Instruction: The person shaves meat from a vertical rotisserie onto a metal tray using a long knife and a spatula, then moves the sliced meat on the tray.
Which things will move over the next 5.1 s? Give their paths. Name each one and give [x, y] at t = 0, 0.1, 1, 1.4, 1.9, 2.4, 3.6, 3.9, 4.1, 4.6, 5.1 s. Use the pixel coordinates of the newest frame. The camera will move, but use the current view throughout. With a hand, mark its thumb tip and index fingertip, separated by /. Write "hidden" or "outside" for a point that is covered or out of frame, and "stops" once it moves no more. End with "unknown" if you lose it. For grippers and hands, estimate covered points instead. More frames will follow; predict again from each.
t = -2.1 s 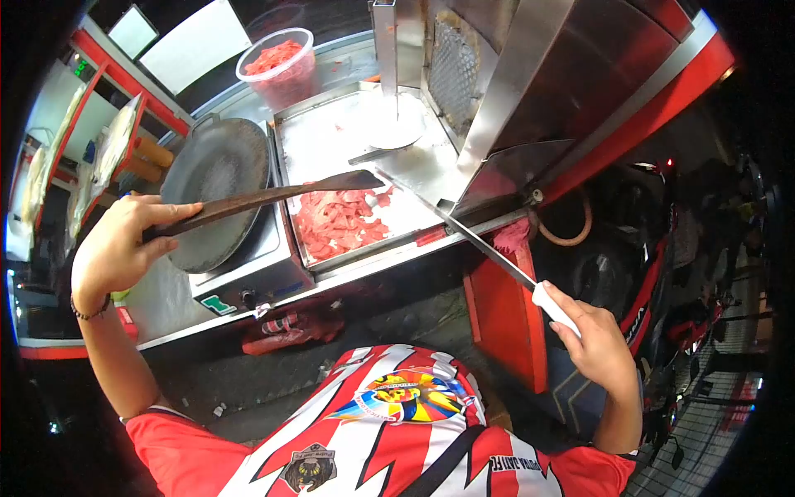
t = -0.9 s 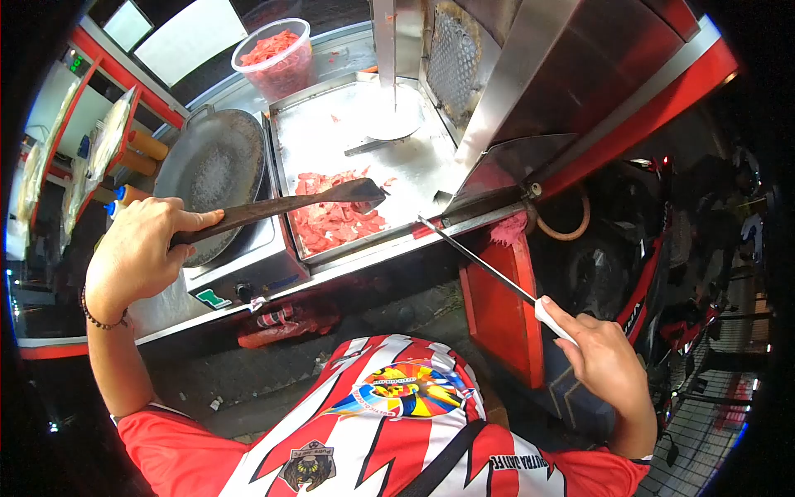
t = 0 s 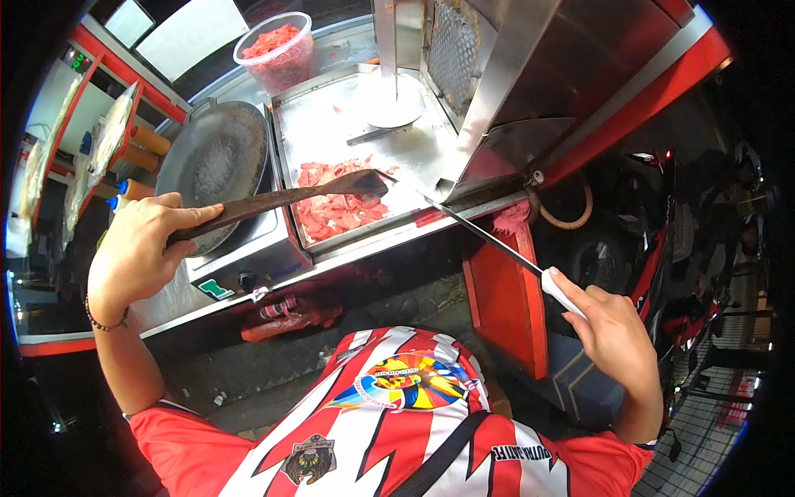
wooden spatula: [276, 199] [274, 199] [285, 190] [288, 194] [260, 190] [247, 199] [238, 199] [288, 214] [238, 213] [316, 211] [315, 218]
long knife with white handle: [484, 235] [486, 234] [490, 247] [500, 251] [513, 233] [491, 298] [456, 307] [465, 303] [469, 306] [382, 229] [369, 220]
left hand: [187, 253]/[212, 208] [187, 251]/[212, 207] [199, 238]/[227, 197] [202, 237]/[230, 200] [162, 245]/[184, 197] [153, 246]/[177, 199] [152, 274]/[173, 220] [204, 263]/[236, 216] [149, 299]/[160, 245] [318, 302]/[302, 261] [293, 353]/[299, 335]
right hand: [572, 318]/[557, 269] [570, 315]/[556, 268] [554, 312]/[537, 267] [573, 326]/[556, 279] [594, 321]/[585, 269] [584, 370]/[575, 338] [523, 362]/[513, 336] [536, 361]/[526, 335] [541, 371]/[532, 354] [420, 303]/[425, 280] [409, 311]/[405, 289]

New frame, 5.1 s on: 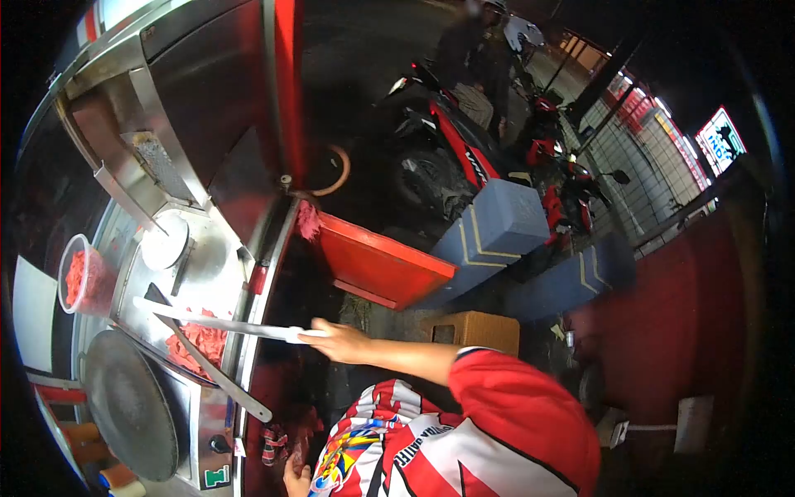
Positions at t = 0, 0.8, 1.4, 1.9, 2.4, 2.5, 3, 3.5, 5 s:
long knife with white handle: [230, 326] [247, 334] [197, 310] [228, 327] [297, 341] [337, 341] [332, 337] [268, 319] [328, 310]
left hand: [304, 458]/[293, 445] [304, 439]/[297, 429] [301, 433]/[297, 424] [297, 433]/[295, 425] [293, 433]/[291, 425] [295, 443]/[293, 436] [309, 457]/[305, 452] [306, 463]/[305, 458] [307, 464]/[302, 458]
right hand: [319, 347]/[298, 338] [322, 361]/[305, 350] [281, 344]/[264, 332] [311, 358]/[292, 346] [388, 366]/[369, 354] [431, 363]/[412, 353] [407, 354]/[400, 360] [341, 339]/[334, 345] [418, 343]/[398, 323]

